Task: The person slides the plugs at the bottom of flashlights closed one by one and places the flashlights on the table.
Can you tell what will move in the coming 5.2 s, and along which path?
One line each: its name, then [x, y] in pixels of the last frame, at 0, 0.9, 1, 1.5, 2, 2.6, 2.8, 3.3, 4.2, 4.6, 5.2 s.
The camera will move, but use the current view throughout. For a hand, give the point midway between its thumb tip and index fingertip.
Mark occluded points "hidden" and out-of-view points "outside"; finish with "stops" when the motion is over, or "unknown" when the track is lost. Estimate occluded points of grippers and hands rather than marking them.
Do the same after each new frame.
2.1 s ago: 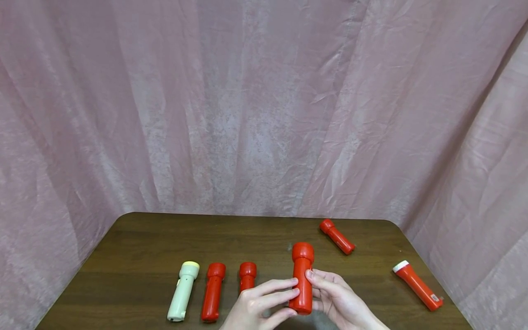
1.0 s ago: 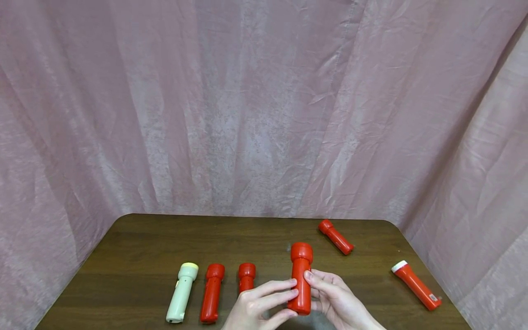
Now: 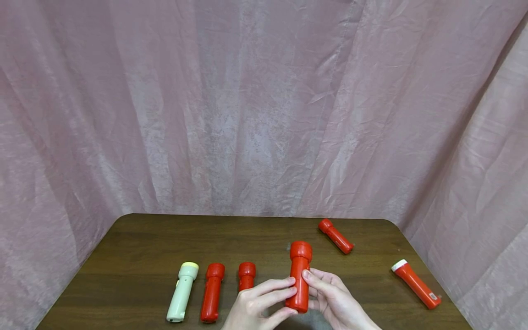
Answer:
red flashlight: [299, 277] [297, 278] [296, 277] [295, 279] [297, 283] [297, 289] [295, 292] [293, 291] [286, 285] stops
left hand: [296, 299] [296, 300] [296, 300] [297, 302] [296, 309] [291, 298] [287, 281] [288, 272] [278, 262] stops
right hand: [296, 272] [293, 273] [293, 274] [292, 276] [294, 278] [292, 283] [288, 287] [284, 287] [277, 280] [277, 283] [276, 287]

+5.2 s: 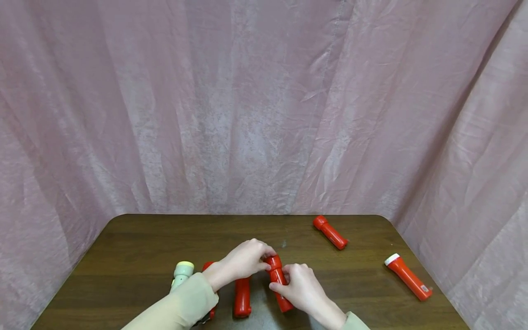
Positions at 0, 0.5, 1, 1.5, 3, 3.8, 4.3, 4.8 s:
left hand: [271, 262] [271, 268] [270, 268] [268, 269] [269, 267] [271, 264] [274, 260] [284, 266]
right hand: [272, 284] [272, 288] [273, 289] [271, 290] [270, 289] [274, 286] [292, 277] [328, 271]

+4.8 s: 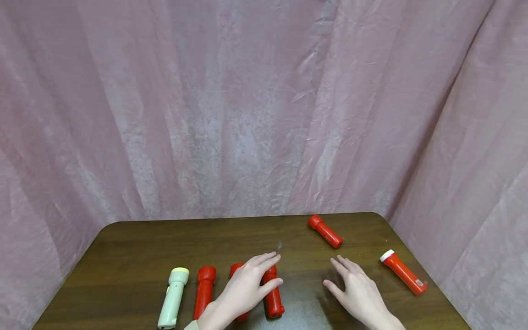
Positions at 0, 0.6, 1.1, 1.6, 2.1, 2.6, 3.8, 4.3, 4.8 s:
red flashlight with white rim: [403, 272] [403, 272] [403, 272] [399, 269] [392, 273] [369, 277] [331, 272] [328, 269] [321, 267]
left hand: [280, 267] [288, 276] [298, 282] [304, 286] [319, 291] [325, 292] [326, 292] [324, 292] [319, 292]
right hand: [324, 270] [363, 267] [387, 264] [392, 269] [386, 272] [362, 271] [325, 261] [324, 259] [320, 256]

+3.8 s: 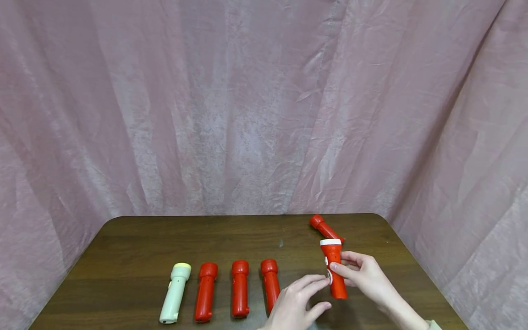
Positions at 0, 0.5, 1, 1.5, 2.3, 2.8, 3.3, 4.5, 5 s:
red flashlight with white rim: [335, 270] [332, 266] [327, 262] [314, 263] [300, 266] [297, 264] [296, 264] [300, 265] [301, 265]
left hand: [328, 291] [326, 291] [321, 290] [309, 288] [297, 289] stops
right hand: [327, 260] [326, 258] [323, 254] [311, 257] [298, 261] stops

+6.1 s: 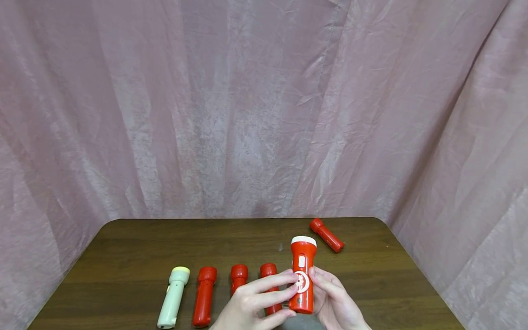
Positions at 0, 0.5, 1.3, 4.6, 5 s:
red flashlight with white rim: [303, 275] [299, 279] [298, 279] [299, 282] [296, 291]
left hand: [295, 298] [290, 298] [293, 300] [294, 294] [288, 268]
right hand: [298, 270] [294, 272] [294, 273] [294, 275] [292, 281]

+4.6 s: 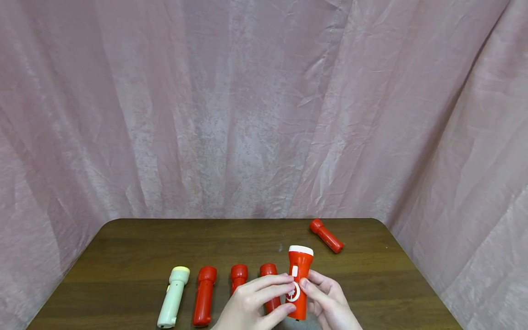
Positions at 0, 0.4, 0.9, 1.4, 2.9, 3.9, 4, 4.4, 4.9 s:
left hand: [294, 294] [288, 268] [296, 267] [296, 261] [291, 268] [287, 269] [287, 270] [287, 269] [290, 261]
right hand: [294, 275] [291, 281] [293, 281] [293, 274] [295, 287] [292, 290] [292, 290] [292, 291] [302, 276]

